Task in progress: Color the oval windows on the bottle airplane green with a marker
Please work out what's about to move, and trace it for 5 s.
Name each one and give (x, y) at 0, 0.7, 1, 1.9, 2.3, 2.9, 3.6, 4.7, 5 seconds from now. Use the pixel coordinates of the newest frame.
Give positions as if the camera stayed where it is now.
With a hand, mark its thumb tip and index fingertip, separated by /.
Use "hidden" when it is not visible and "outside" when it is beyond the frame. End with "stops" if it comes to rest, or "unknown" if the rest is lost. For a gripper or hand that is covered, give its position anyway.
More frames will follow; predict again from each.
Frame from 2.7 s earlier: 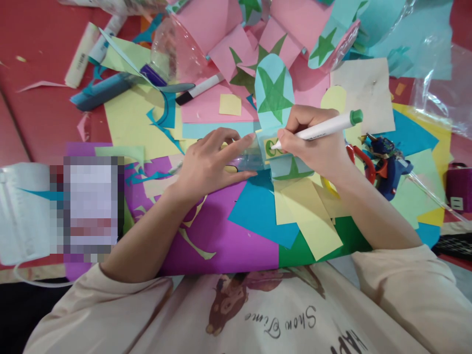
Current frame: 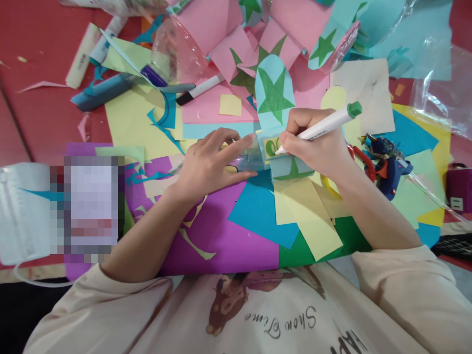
white marker with green end: (322, 128) (323, 126) (325, 127) (321, 130) (323, 129) (348, 114) (331, 121) stops
right hand: (276, 138)/(303, 145) (275, 127)/(305, 139) (282, 126)/(305, 140) (277, 138)/(306, 145) (277, 131)/(300, 144) (292, 114)/(300, 118) (283, 121)/(305, 137) (276, 121)/(307, 136) (283, 121)/(307, 136)

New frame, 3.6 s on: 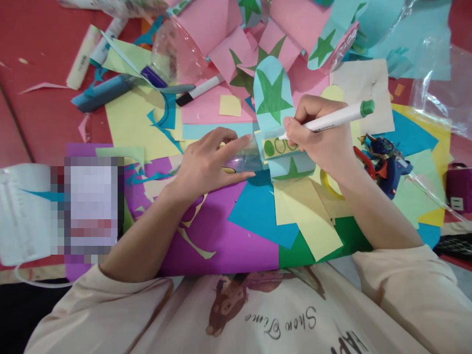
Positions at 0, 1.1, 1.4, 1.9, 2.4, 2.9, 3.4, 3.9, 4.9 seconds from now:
right hand: (282, 121)/(305, 137) (276, 121)/(307, 136) (282, 121)/(307, 136) (276, 122)/(304, 135) (280, 119)/(304, 135) (276, 125)/(309, 136) (284, 129)/(310, 137) (285, 131)/(312, 136) (281, 121)/(310, 132)

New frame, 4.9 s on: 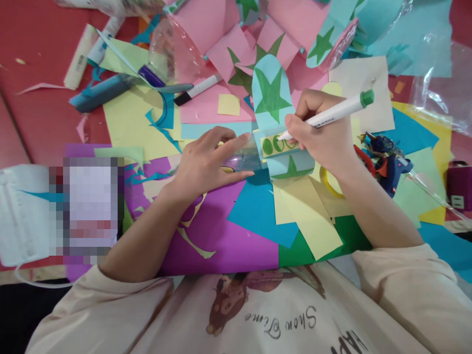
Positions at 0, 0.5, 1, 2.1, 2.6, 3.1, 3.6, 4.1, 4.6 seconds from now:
white marker with green end: (329, 116) (332, 116) (330, 115) (329, 119) (328, 118) (330, 118) (329, 116) (332, 115) (346, 111)
left hand: (254, 174)/(251, 138) (252, 172)/(252, 137) (252, 172)/(253, 137) (249, 168)/(250, 132) stops
right hand: (279, 120)/(308, 131) (284, 119)/(313, 129) (273, 122)/(312, 133) (281, 114)/(304, 134) (276, 125)/(310, 136) (285, 113)/(304, 133) (274, 124)/(309, 133) (286, 119)/(311, 133) (286, 112)/(308, 122)

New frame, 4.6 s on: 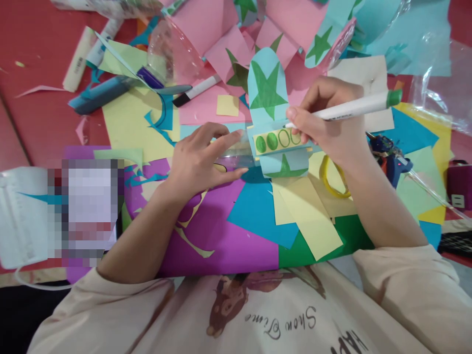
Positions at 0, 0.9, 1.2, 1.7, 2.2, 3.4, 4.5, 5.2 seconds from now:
white marker with green end: (345, 111) (337, 109) (334, 110) (334, 111) (335, 112) (335, 113) (337, 110) (338, 109)
right hand: (284, 113)/(307, 123) (277, 124)/(314, 131) (279, 130)/(315, 132) (277, 127)/(310, 132) (276, 123)/(306, 131) (275, 122)/(306, 133) (273, 119)/(310, 130) (278, 119)/(313, 130)

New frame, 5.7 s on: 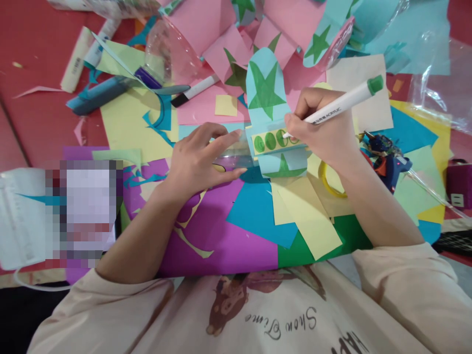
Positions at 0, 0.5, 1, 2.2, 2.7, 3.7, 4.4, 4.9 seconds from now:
white marker with green end: (336, 107) (340, 106) (338, 105) (340, 105) (339, 104) (338, 106) (338, 105) (351, 100)
right hand: (278, 120)/(311, 128) (286, 110)/(308, 125) (284, 119)/(316, 126) (289, 111)/(312, 125) (282, 121)/(318, 125) (281, 113)/(309, 125) (274, 119)/(313, 129) (289, 96)/(313, 121)

